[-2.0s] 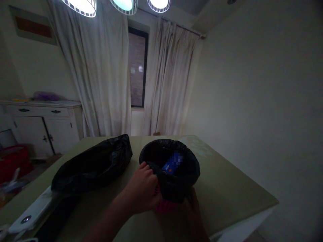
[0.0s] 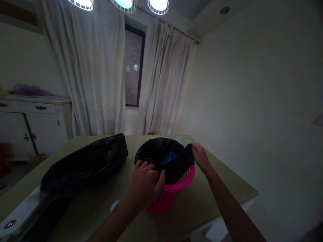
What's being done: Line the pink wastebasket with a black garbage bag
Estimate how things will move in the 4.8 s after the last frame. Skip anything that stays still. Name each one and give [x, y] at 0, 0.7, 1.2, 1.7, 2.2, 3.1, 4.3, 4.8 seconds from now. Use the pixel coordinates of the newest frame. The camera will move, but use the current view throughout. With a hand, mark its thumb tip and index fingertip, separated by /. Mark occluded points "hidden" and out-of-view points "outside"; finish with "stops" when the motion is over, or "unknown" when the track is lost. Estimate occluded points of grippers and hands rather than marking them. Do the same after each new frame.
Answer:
filled black garbage bag: [165, 160] [170, 155] [171, 159] [165, 181] [168, 173] [160, 170] [166, 161] [169, 165]
left hand: [164, 172]/[158, 184] [153, 172]/[155, 161] [150, 155]/[163, 150] [116, 172]/[116, 158] [109, 180]/[120, 175] [147, 154]/[156, 162] [128, 144]/[137, 153] [159, 162]/[160, 158]
right hand: [191, 145]/[190, 151] [208, 125]/[203, 129] [206, 156]/[202, 150] [205, 159]/[202, 154] [223, 146]/[222, 143] [163, 170]/[167, 156] [205, 128]/[204, 120] [153, 174]/[149, 171]

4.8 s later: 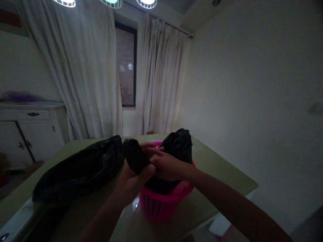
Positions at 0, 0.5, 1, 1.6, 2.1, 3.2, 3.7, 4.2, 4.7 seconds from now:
filled black garbage bag: [164, 165] [162, 168] [163, 160] [161, 166] [161, 173] [158, 170] [160, 173] [160, 171] [164, 174]
left hand: [152, 163]/[153, 159] [148, 147]/[150, 157] [147, 139]/[147, 142] [127, 136]/[146, 140] [146, 140]/[143, 150] [155, 148]/[153, 136] [162, 149]/[163, 153] [155, 142]/[158, 143] [155, 165]/[167, 145]
right hand: [149, 175]/[145, 172] [181, 149]/[179, 143] [190, 130]/[187, 125] [186, 154]/[175, 136] [168, 141]/[169, 147] [160, 166]/[154, 164] [157, 167]/[152, 166] [153, 158]/[154, 164] [153, 146]/[154, 143]

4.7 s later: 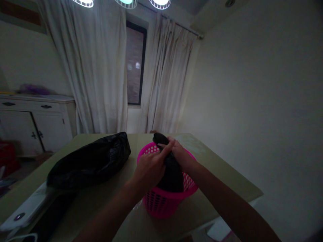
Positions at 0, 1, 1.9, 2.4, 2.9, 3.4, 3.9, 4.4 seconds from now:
filled black garbage bag: [169, 172] [165, 172] [166, 170] [165, 167] [169, 155] [212, 147] [206, 168] [209, 174]
empty black garbage bag: [91, 162] [91, 162] [91, 162] [91, 162] [91, 162] [91, 162] [109, 150] [142, 120]
left hand: [161, 162]/[174, 144] [163, 152]/[164, 149] [157, 146]/[156, 155] [128, 157]/[124, 152] [170, 198]/[179, 194] [113, 167]/[113, 158] [92, 124]/[97, 132] [136, 85]/[146, 104]
right hand: [160, 144]/[161, 142] [162, 154]/[158, 153] [168, 146]/[169, 157] [181, 159]/[177, 149] [179, 139]/[176, 138] [225, 137]/[224, 139] [202, 160]/[207, 158] [181, 137]/[194, 115]

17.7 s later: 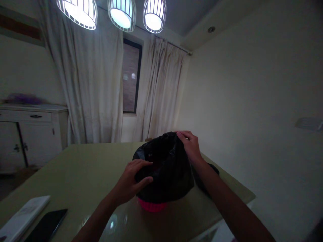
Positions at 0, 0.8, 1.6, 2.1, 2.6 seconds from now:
filled black garbage bag: [206, 179] [206, 179] [205, 177] [205, 156] hidden
empty black garbage bag: [165, 168] [141, 124] [105, 157] [97, 168] [97, 168]
left hand: [150, 174]/[152, 165] [129, 145]/[132, 145] [102, 160]/[103, 161] [136, 169]/[140, 159] [150, 177]/[150, 180]
right hand: [177, 132]/[175, 132] [152, 73]/[145, 74] [206, 174]/[213, 170] [207, 146]/[207, 143] unknown

